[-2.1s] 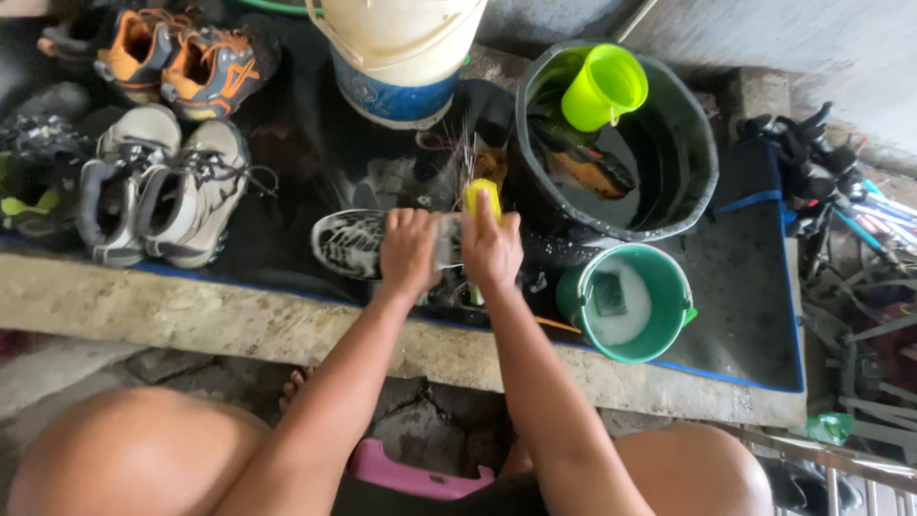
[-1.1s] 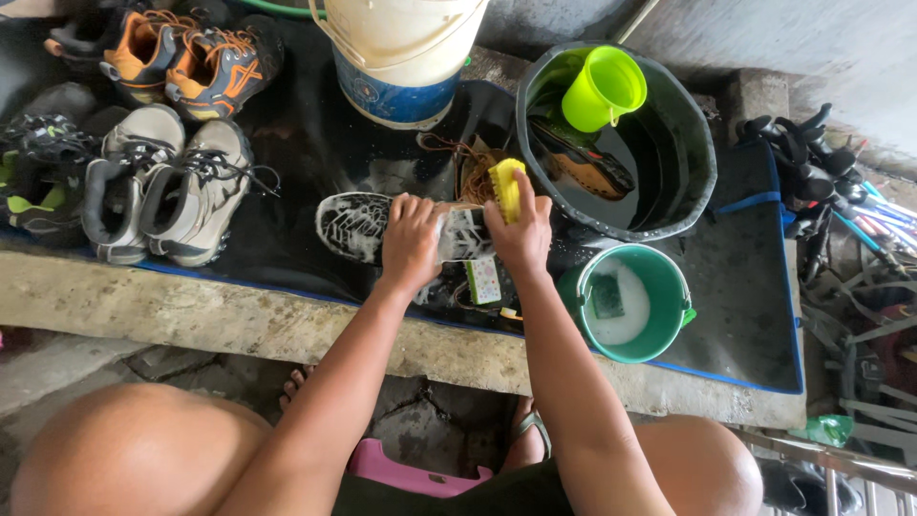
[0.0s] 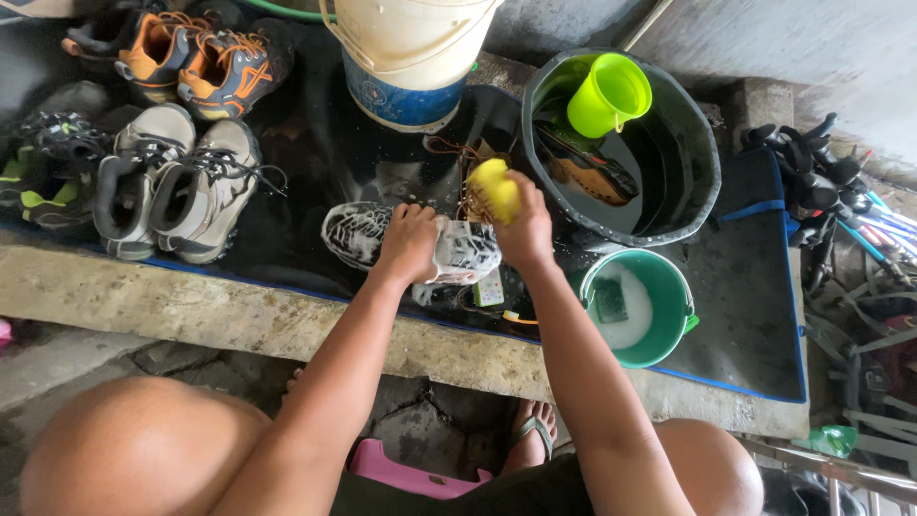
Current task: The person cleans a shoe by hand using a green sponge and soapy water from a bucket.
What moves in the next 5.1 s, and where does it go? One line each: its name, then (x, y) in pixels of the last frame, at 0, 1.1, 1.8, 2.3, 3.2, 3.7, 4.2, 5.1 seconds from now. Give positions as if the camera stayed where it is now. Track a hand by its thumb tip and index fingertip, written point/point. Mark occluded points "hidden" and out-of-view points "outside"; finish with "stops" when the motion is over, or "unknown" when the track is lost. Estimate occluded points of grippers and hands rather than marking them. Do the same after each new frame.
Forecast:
tan hiking shoe with black sole: (410, 242) (425, 234) (439, 234) (446, 228) (419, 225) (386, 205) (391, 206) (381, 217)
yellow scrub brush: (494, 191) (487, 176) (462, 225) (460, 215) (447, 205) (410, 228) (418, 246) (444, 279)
left hand: (422, 264)/(439, 242) (453, 262)/(426, 215) (447, 238)/(441, 213) (447, 242)/(433, 204) (401, 183)/(392, 178) (390, 186)/(365, 189) (387, 192)/(358, 184) (387, 207)/(340, 195)
right hand: (498, 228)/(510, 182) (478, 198)/(499, 168) (452, 253)/(471, 219) (447, 247)/(470, 208) (441, 239)/(461, 202) (402, 262)/(414, 230) (419, 278)/(420, 251) (446, 303)/(449, 271)

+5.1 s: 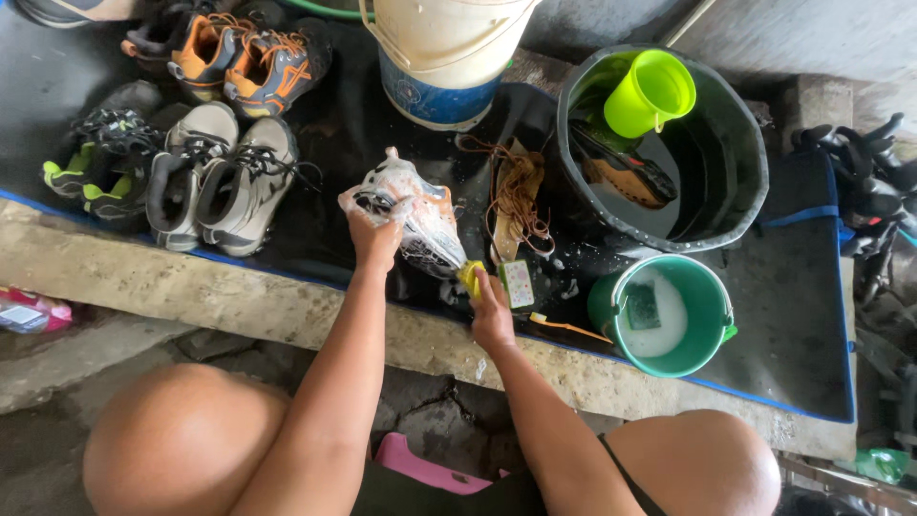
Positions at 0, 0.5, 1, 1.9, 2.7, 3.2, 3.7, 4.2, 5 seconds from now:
tan hiking shoe with black sole: (411, 215) (439, 213) (447, 214) (443, 217) (441, 207) (431, 188) (421, 184) (420, 178) (422, 191)
yellow scrub brush: (471, 278) (469, 263) (473, 230) (474, 215) (486, 270) (486, 264) (494, 262) (499, 270) (474, 247)
left hand: (418, 206)/(372, 193) (458, 204)/(417, 179) (444, 194)/(430, 186) (433, 205)/(419, 191) (460, 214)/(422, 206) (452, 189)/(420, 193) (436, 179)/(402, 193) (433, 168)/(398, 186) (411, 175)/(409, 194)
right hand: (473, 302)/(476, 271) (462, 287)/(475, 259) (460, 259)/(477, 230) (463, 245)/(486, 212) (478, 302)/(490, 272) (476, 293)/(487, 266) (486, 291)/(493, 266) (490, 296)/(496, 272) (476, 276)/(465, 255)

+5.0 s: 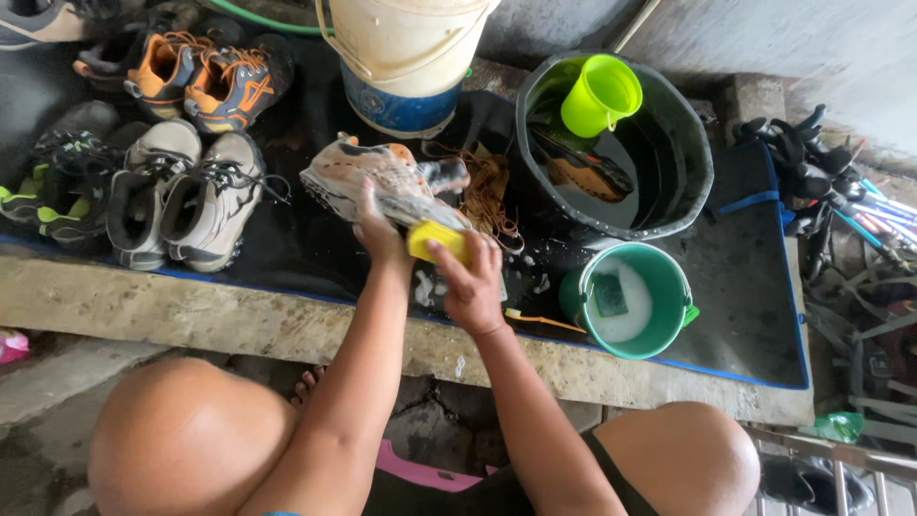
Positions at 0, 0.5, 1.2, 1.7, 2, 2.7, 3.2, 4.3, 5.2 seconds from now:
tan hiking shoe with black sole: (387, 193) (397, 202) (452, 247) (427, 224) (434, 219) (424, 234) (434, 237) (433, 248) (429, 248)
yellow scrub brush: (440, 244) (447, 233) (504, 224) (456, 203) (445, 251) (527, 275) (534, 279) stops
green and white sponge: (490, 282) (490, 282) (490, 282) (490, 282) (490, 282) (490, 282) (490, 282) (473, 204) (464, 194)
left hand: (375, 178)/(375, 198) (379, 189)/(389, 190) (417, 219)/(430, 212) (437, 199)/(434, 207) (437, 188)/(425, 198) (425, 191)/(396, 166) (458, 244)/(443, 215) (452, 211)/(459, 227) (451, 236)/(455, 223)
right hand: (445, 273)/(433, 253) (453, 265)/(441, 243) (506, 253)/(520, 228) (450, 237)/(475, 206) (427, 278)/(454, 249) (512, 278)/(543, 282) (452, 247)/(460, 238) (472, 223)/(495, 193) (457, 213)/(483, 177)

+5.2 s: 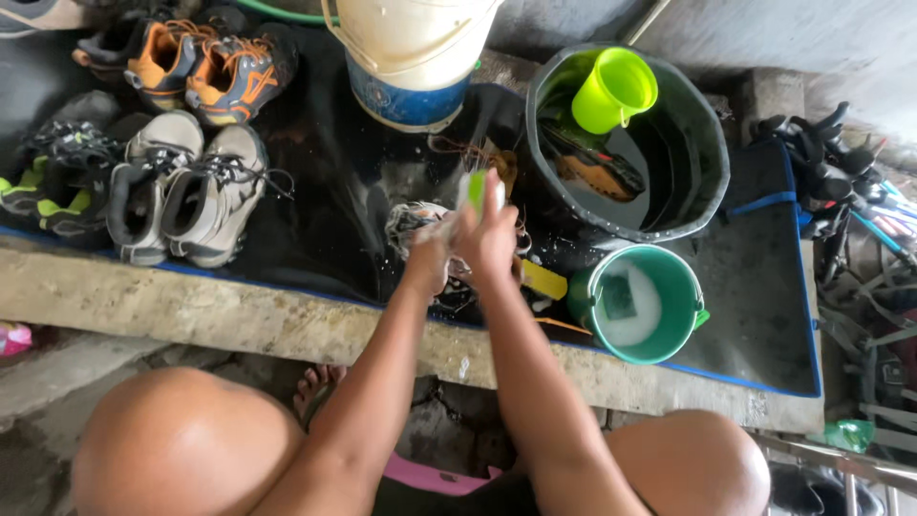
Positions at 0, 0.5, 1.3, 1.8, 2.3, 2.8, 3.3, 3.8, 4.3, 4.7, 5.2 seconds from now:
tan hiking shoe with black sole: (437, 247) (439, 250) (443, 260) (448, 259) (445, 263) (444, 264) (440, 262) (425, 267) (443, 238) (467, 249) (470, 257)
green and white sponge: (474, 193) (455, 241) (475, 199) (472, 198) (473, 226) (476, 217) (465, 222) (514, 253) (619, 298) (591, 277) hidden
left hand: (460, 236)/(464, 222) (448, 214)/(458, 231) (463, 218)/(470, 231) (468, 243)/(471, 225) (464, 259)/(466, 235) (476, 256)/(465, 240) (461, 235)/(460, 234) (436, 248)/(381, 252) (425, 242)/(423, 230) (453, 270)/(440, 239) (446, 294)/(443, 262)
right hand: (466, 212)/(494, 176) (441, 268)/(462, 229) (471, 217)/(488, 184) (464, 217)/(483, 183) (471, 259)/(474, 221) (484, 250)/(481, 223) (461, 253)/(474, 218) (513, 272)/(525, 254) (600, 327)/(603, 329) (620, 281)/(608, 279) (471, 298)/(480, 291)

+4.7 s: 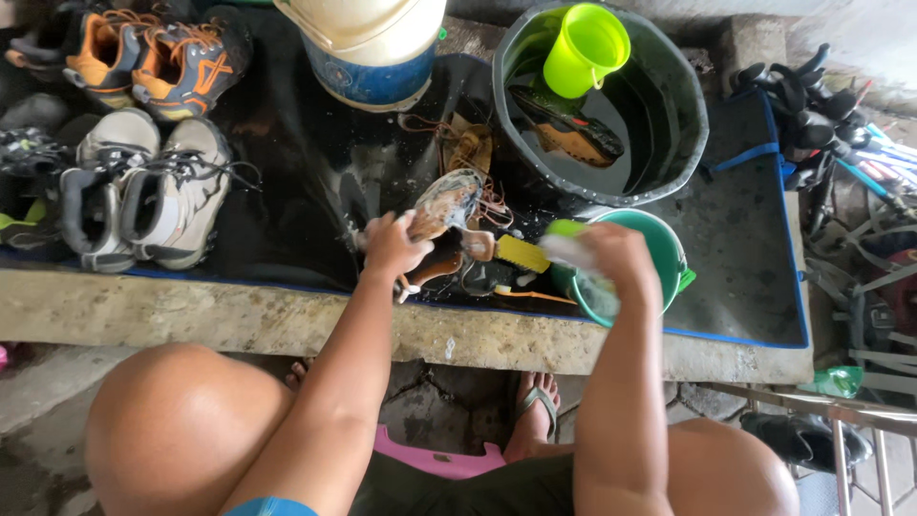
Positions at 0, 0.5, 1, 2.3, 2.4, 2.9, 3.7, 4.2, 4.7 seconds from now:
green and white sponge: (567, 244) hidden hidden (447, 258) (415, 268) (422, 269) hidden hidden hidden
left hand: (428, 249)/(413, 219) (425, 275)/(419, 242) (420, 272)/(417, 240) (402, 249)/(403, 227) (402, 248)/(403, 226) (411, 256)/(413, 234) (421, 266)/(417, 234) (433, 244)/(426, 250) (418, 211)/(410, 216)
right hand: (596, 246)/(584, 245) (451, 277)/(459, 268) (444, 282)/(451, 273) (447, 283)/(437, 259) (401, 293)/(413, 261) (409, 297)/(409, 269) (437, 270)/(444, 277) (427, 255)/(437, 231) (457, 249)/(454, 240)

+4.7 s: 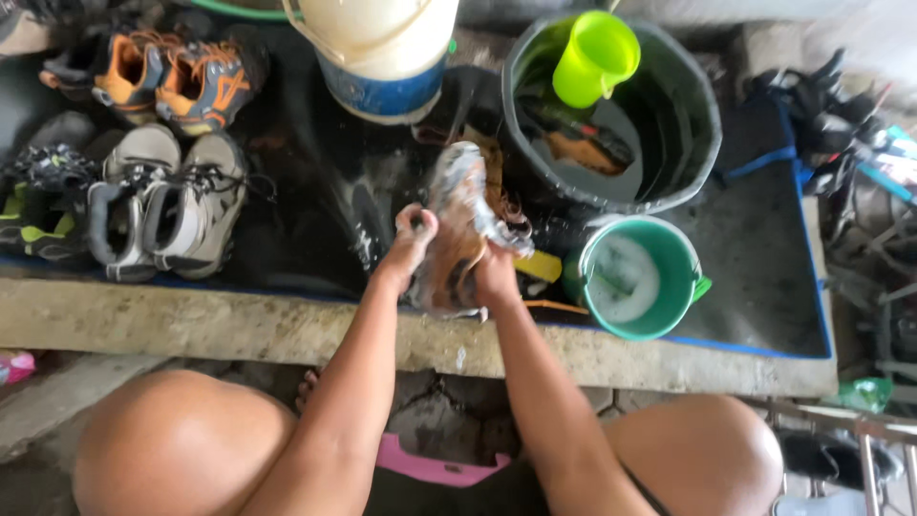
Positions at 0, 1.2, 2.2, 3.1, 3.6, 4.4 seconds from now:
tan hiking shoe with black sole: (458, 232) (452, 234) (435, 217) (426, 232) (429, 227) (448, 230)
left hand: (433, 212)/(424, 218) (459, 204)/(456, 201) (439, 180)/(433, 189) (400, 204)/(446, 220) (405, 188)/(454, 195) (443, 194)/(467, 203)
right hand: (471, 250)/(468, 242) (451, 219)/(454, 214) (435, 251)/(435, 256) (443, 288)/(432, 268) (442, 298)/(435, 279) (473, 242)/(482, 240)

